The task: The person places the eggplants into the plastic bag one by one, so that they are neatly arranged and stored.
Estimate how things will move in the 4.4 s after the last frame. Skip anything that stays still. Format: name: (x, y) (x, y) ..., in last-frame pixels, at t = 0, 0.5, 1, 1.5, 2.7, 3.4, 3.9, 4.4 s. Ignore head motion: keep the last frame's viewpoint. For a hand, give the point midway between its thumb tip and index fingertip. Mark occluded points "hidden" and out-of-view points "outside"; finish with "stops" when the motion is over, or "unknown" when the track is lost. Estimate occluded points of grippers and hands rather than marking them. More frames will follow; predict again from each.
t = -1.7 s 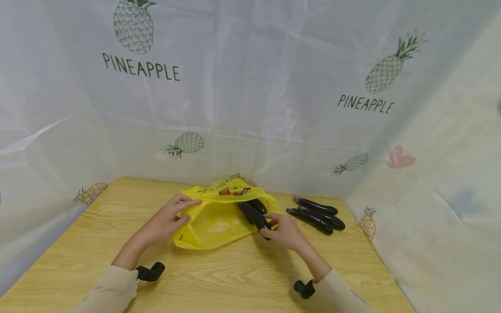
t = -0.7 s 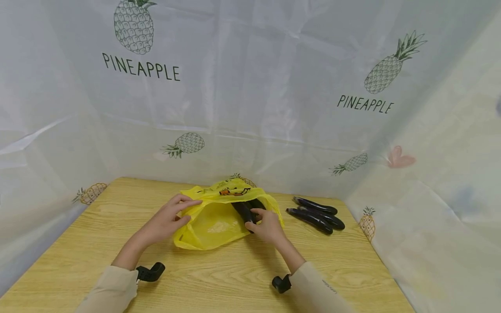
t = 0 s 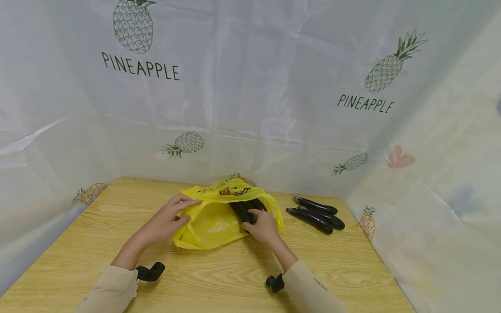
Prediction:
right hand: (246, 220) (244, 219) (244, 217) (244, 216) (250, 218) (284, 214) (309, 215) (319, 220)

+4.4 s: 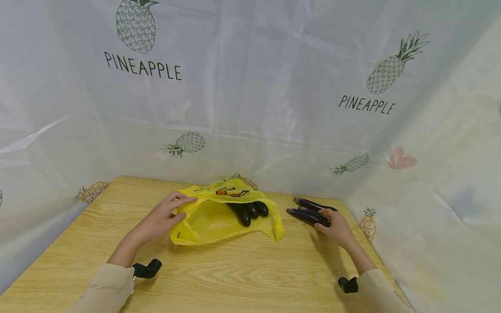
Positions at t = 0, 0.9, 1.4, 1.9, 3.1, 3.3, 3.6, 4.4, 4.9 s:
dark purple eggplant: (309, 218) (309, 219) (309, 220) (309, 222) (305, 218) (301, 216) (293, 216) (270, 223) (256, 223)
right hand: (320, 221) (321, 226) (321, 228) (320, 230) (314, 227) (311, 226) (302, 226) (278, 232) (263, 232)

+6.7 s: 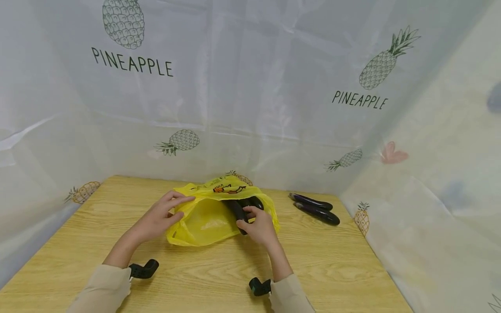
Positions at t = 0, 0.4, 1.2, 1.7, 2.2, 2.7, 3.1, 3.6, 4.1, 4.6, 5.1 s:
dark purple eggplant: (237, 212) (237, 212) (233, 210) (231, 208) (228, 208) (225, 208) (225, 208) (224, 208) (225, 209) (229, 212) (229, 212)
right hand: (240, 218) (238, 217) (234, 215) (231, 210) (229, 210) (229, 214) (229, 213) (228, 213) (233, 214) (255, 213) (290, 210)

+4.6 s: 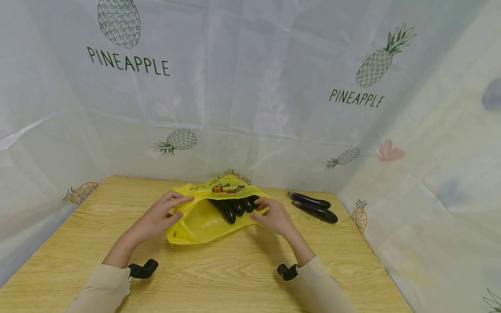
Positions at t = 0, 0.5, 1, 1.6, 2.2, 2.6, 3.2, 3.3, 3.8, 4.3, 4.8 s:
dark purple eggplant: (317, 211) (317, 211) (317, 211) (316, 209) (316, 210) (315, 211) (313, 212) (313, 212) (305, 212) (293, 210) (285, 212)
right hand: (253, 212) (288, 209) (316, 210) (327, 213) (328, 216) (327, 217) (324, 220) (324, 220) (316, 220) (303, 221) (295, 223)

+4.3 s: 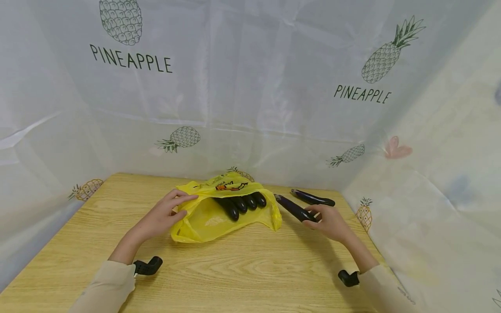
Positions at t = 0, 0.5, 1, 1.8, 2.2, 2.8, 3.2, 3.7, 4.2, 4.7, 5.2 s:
dark purple eggplant: (296, 210) (288, 211) (269, 214) (250, 213) (245, 211) (232, 209) (226, 208) (222, 210) (220, 213) (217, 210) (216, 208)
right hand: (307, 219) (298, 221) (280, 226) (257, 223) (248, 220) (235, 217) (229, 217) (224, 220) (225, 224) (221, 219) (220, 216)

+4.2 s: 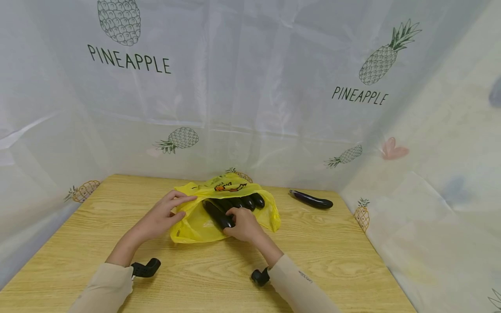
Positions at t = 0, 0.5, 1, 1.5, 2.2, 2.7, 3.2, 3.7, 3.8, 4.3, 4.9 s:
right hand: (224, 225) (220, 220) (219, 218) (219, 218) (239, 213) (278, 201) (309, 200) (318, 203) (318, 204) (319, 205) (319, 208)

